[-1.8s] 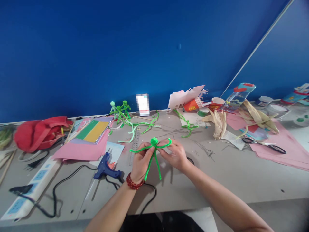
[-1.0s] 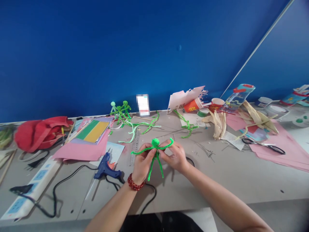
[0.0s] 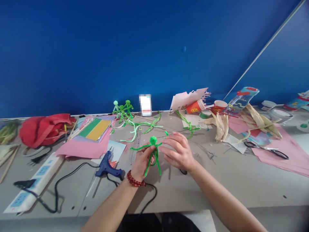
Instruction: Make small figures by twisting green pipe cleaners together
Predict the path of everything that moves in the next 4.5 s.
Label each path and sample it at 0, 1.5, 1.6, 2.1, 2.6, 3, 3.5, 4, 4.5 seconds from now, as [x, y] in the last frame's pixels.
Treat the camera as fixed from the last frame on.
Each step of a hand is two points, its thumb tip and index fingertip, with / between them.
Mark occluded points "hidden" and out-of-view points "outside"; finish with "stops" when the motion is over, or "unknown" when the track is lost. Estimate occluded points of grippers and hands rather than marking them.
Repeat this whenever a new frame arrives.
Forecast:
right hand: [165, 151]/[160, 151] [161, 154]/[157, 156] [160, 155]/[158, 156] [162, 152]/[158, 154] [160, 154]/[156, 156] [160, 156]/[154, 155] [160, 154]/[155, 153] [162, 147]/[164, 147] [162, 148]/[160, 149]

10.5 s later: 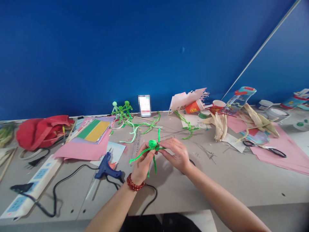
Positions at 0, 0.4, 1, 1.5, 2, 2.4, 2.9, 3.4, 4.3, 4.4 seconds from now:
left hand: [154, 149]/[154, 148] [154, 151]/[154, 150] [153, 147]/[156, 149] [153, 149]/[156, 148] [155, 150]/[159, 152] [156, 150]/[161, 150] [157, 152]/[162, 152] [154, 151]/[157, 149] stops
right hand: [161, 150]/[158, 147] [159, 150]/[159, 149] [161, 149]/[157, 148] [161, 149]/[158, 149] [161, 149]/[159, 150] [161, 150]/[159, 151] [162, 150]/[161, 153] [162, 150]/[158, 150] [162, 150]/[159, 149] [162, 150]/[159, 147]

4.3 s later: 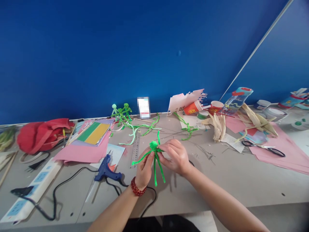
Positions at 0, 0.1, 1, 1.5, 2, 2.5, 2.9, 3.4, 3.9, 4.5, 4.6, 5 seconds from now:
green pipe cleaner figure: [154, 150] [154, 150] [154, 154] [148, 152] [151, 153] [151, 152] [148, 148] [154, 151] [155, 154] [151, 149] stops
left hand: [153, 152]/[157, 151] [152, 152]/[154, 151] [158, 155]/[157, 153] [153, 152]/[152, 150] [155, 153]/[154, 153] [153, 151]/[153, 152] [150, 148]/[149, 149] [156, 151]/[157, 152] [157, 154]/[157, 154] [153, 149]/[154, 152] [153, 150]/[154, 152] [154, 151]/[154, 155]
right hand: [160, 151]/[158, 150] [161, 151]/[158, 149] [168, 146]/[160, 148] [159, 155]/[158, 152] [160, 150]/[161, 155] [158, 151]/[159, 156] [160, 151]/[156, 152] [162, 148]/[161, 149] [161, 149]/[164, 149] [163, 149]/[159, 149] [163, 150]/[159, 146] [161, 152]/[158, 151]

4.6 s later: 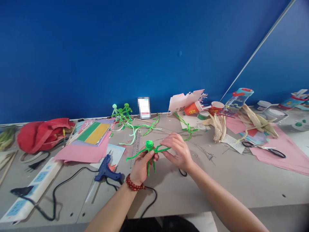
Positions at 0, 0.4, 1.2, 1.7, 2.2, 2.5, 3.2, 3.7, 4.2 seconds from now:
left hand: [154, 150]/[154, 152] [154, 151]/[154, 155] [154, 151]/[153, 151] [152, 152]/[153, 153] [154, 152]/[153, 157] [153, 152]/[152, 151] [153, 148]/[153, 149] [154, 149]/[154, 153] [157, 153]/[156, 159]
right hand: [164, 150]/[160, 146] [162, 152]/[159, 152] [160, 152]/[159, 148] [159, 151]/[161, 156] [159, 151]/[161, 157] [157, 153]/[158, 157] [161, 152]/[156, 150] [161, 150]/[159, 152] [161, 150]/[161, 152]

